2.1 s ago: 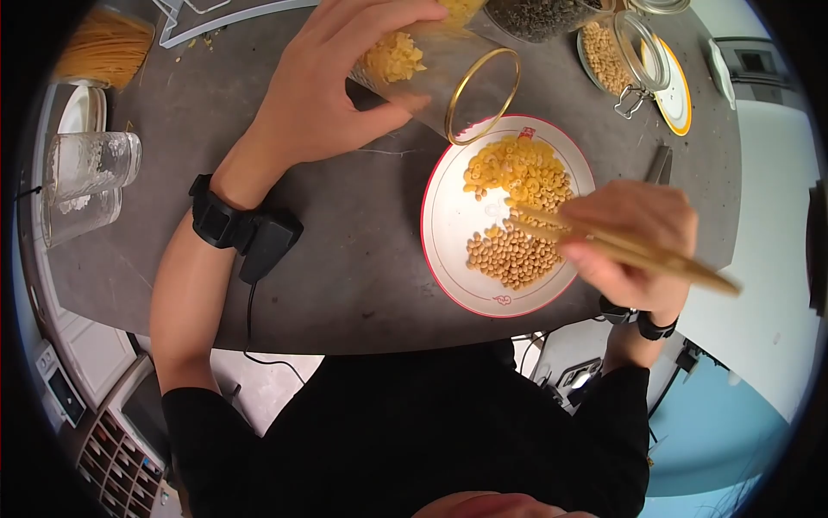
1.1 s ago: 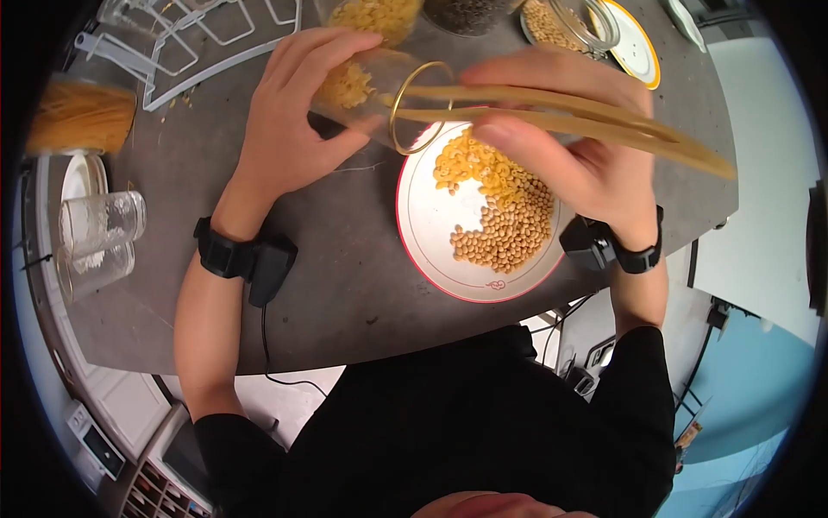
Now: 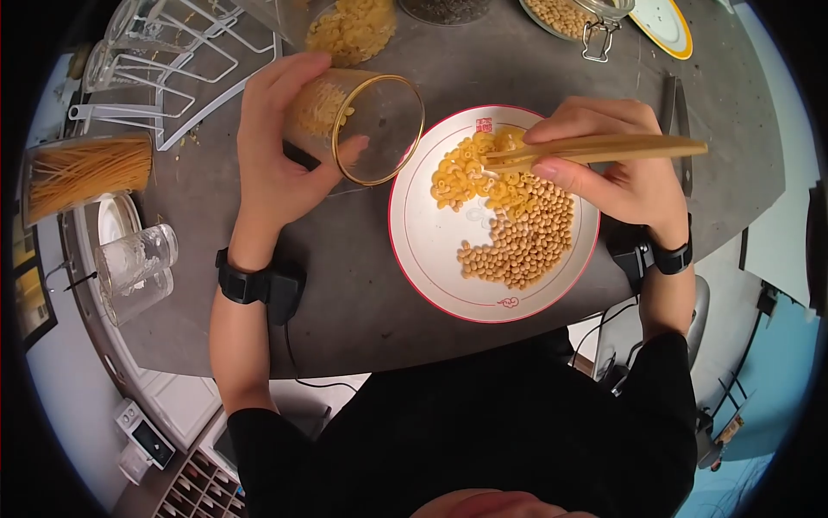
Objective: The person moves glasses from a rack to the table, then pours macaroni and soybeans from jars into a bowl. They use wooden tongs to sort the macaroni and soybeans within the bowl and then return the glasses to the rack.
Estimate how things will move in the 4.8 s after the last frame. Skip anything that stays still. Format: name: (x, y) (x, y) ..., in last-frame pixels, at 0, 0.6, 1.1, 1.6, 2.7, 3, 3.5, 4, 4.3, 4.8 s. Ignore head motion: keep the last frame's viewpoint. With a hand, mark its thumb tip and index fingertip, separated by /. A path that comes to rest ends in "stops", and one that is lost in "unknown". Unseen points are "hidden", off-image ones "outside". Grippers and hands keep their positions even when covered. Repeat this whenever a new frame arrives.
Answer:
gold-rimmed drinking glass: (352, 122) (349, 117) (347, 118) (351, 137) (349, 112) (346, 109) (346, 112) (345, 111) (337, 105) (346, 119)
wooden tongs: (595, 150) (586, 110) (616, 95) (598, 99) (577, 154) (566, 160) (568, 157) (559, 188) (581, 163) (601, 148)
left hand: (357, 138)/(326, 62) (356, 136)/(319, 60) (357, 135)/(319, 58) (356, 139)/(325, 67) (350, 132)/(311, 56) (350, 133)/(305, 57) (354, 133)/(314, 59) (350, 135)/(310, 62) (348, 135)/(305, 59) (343, 139)/(318, 68)
right hand: (538, 170)/(535, 145) (553, 104)/(530, 93) (601, 78)/(566, 81) (597, 104)/(580, 91) (526, 171)/(538, 143) (514, 172)/(527, 151) (511, 171)/(523, 155) (512, 203)/(519, 181) (528, 179)/(533, 155) (538, 164)/(543, 127)

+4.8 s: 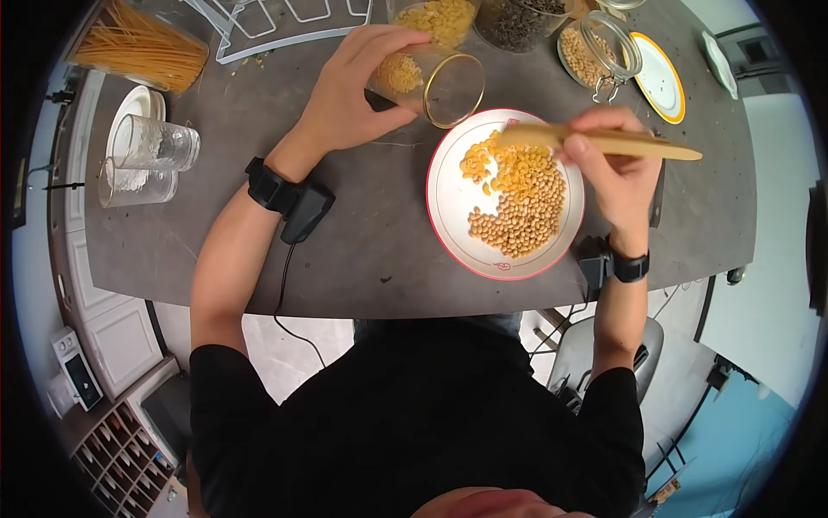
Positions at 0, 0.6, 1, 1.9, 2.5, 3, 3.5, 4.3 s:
gold-rimmed drinking glass: (427, 83) hidden hidden (431, 81) (438, 100) (440, 104) (438, 97) (434, 85)
wooden tongs: (599, 141) (593, 161) (569, 176) (558, 189) (560, 151) (572, 183) (569, 187) (520, 156)
right hand: (558, 143)/(565, 123) (552, 168)/(560, 155) (527, 185)/(536, 167) (518, 197)/(530, 182) (530, 155)/(546, 134) (530, 195)/(544, 177) (530, 190)/(542, 179) (526, 163)/(504, 132)

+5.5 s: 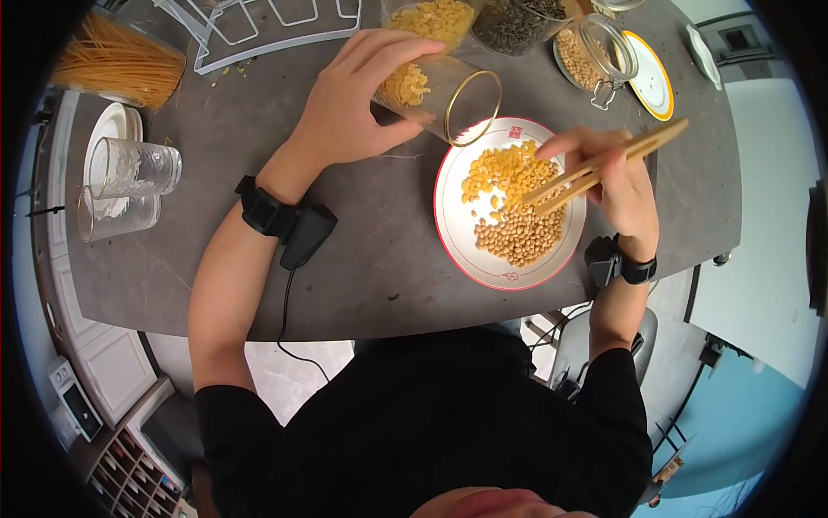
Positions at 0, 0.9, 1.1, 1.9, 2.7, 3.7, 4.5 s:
wooden tongs: (603, 164) (580, 172) (579, 177) (572, 181) (592, 134) (602, 155) (563, 193)
right hand: (620, 148)/(555, 150) (537, 202)/(531, 180) (534, 207)/(527, 189) (523, 213)/(521, 191) (538, 142)/(536, 107) (528, 180)/(526, 160) (514, 212)/(512, 187)

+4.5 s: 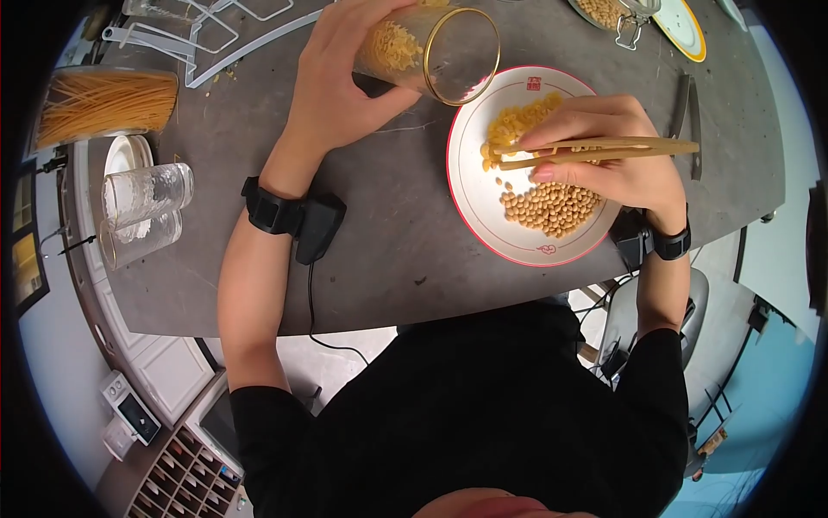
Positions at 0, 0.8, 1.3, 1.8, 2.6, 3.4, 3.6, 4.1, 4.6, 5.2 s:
wooden tongs: (595, 150) (626, 123) (616, 119) (588, 159) (591, 148) (623, 121) (620, 65) (582, 170) (598, 155) (614, 166)
right hand: (539, 178)/(534, 148) (563, 145)/(555, 116) (543, 143)/(544, 110) (525, 172)/(529, 143) (524, 171)/(525, 141) (548, 140)/(540, 105) (532, 93)/(523, 51) (523, 192)/(520, 161) (528, 173)/(523, 143) (559, 181)/(554, 148)

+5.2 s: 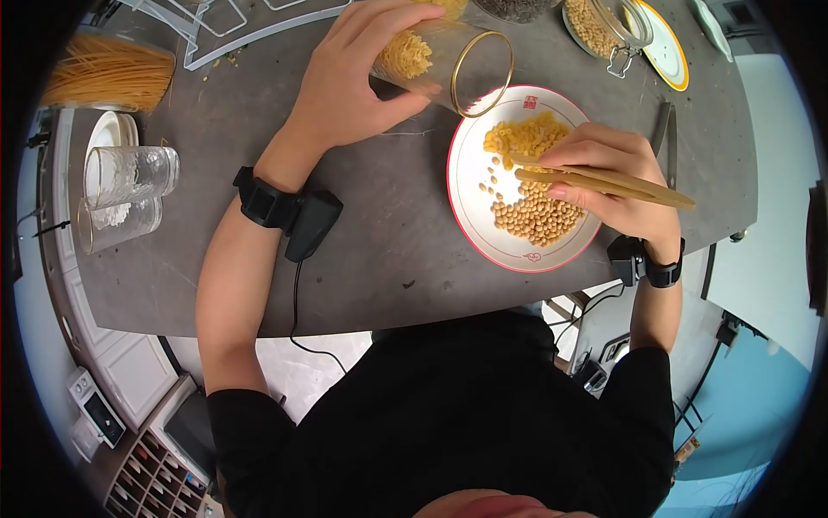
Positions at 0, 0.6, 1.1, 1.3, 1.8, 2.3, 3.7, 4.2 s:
wooden tongs: (603, 181) (590, 160) (593, 159) (592, 164) (585, 165) (611, 87) (597, 194) (628, 161)
right hand: (553, 192)/(550, 162) (540, 183)/(535, 155) (537, 182)/(535, 153) (534, 187)/(535, 155) (528, 183)/(530, 158) (534, 103)/(526, 67) (539, 191)/(555, 172) (567, 158)/(567, 144)

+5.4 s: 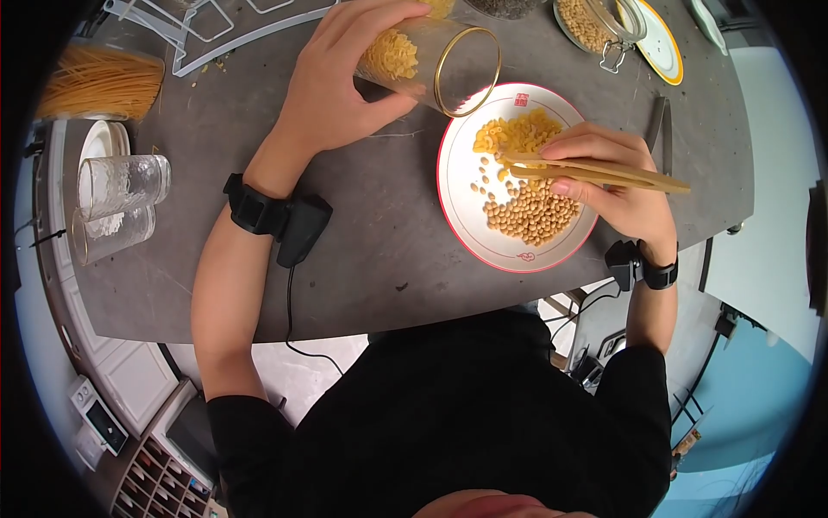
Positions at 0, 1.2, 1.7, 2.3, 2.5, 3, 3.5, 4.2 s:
gold-rimmed drinking glass: (430, 63) (423, 66) (422, 55) (414, 53) (409, 50) (428, 52) (429, 70) (423, 70)
wooden tongs: (599, 172) (627, 68) (626, 172) (609, 133) (602, 129) (599, 141) (633, 121) (584, 129)
left hand: (417, 86)/(429, 12) (419, 87)/(421, 12) (413, 82)/(411, 2) (411, 82)/outside (404, 80)/outside (416, 79)/outside (421, 89)/(426, 15) (417, 98)/(412, 19)
right hand: (553, 187)/(551, 155) (561, 96)/(546, 56) (581, 185)/(588, 163) (569, 159)/(572, 151) (559, 158)/(565, 147) (551, 161)/(559, 155) (591, 115)/(591, 104) (539, 156)/(548, 142)

